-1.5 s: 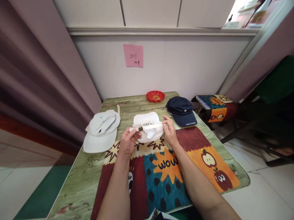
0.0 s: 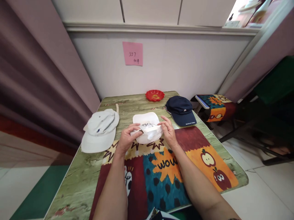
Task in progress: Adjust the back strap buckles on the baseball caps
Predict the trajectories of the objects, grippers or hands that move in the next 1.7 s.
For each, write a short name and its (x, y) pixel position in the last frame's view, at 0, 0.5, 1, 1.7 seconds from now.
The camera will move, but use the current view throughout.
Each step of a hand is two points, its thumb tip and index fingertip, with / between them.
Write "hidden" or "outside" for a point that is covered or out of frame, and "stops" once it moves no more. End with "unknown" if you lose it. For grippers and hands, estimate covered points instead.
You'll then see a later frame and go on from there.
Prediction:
left hand: (142, 132)/(140, 133) (139, 132)/(139, 135) (128, 129)/(130, 123) (127, 128)/(129, 123)
right hand: (163, 125)/(158, 126) (161, 126)/(159, 128) (168, 125)/(164, 118) (166, 122)/(164, 118)

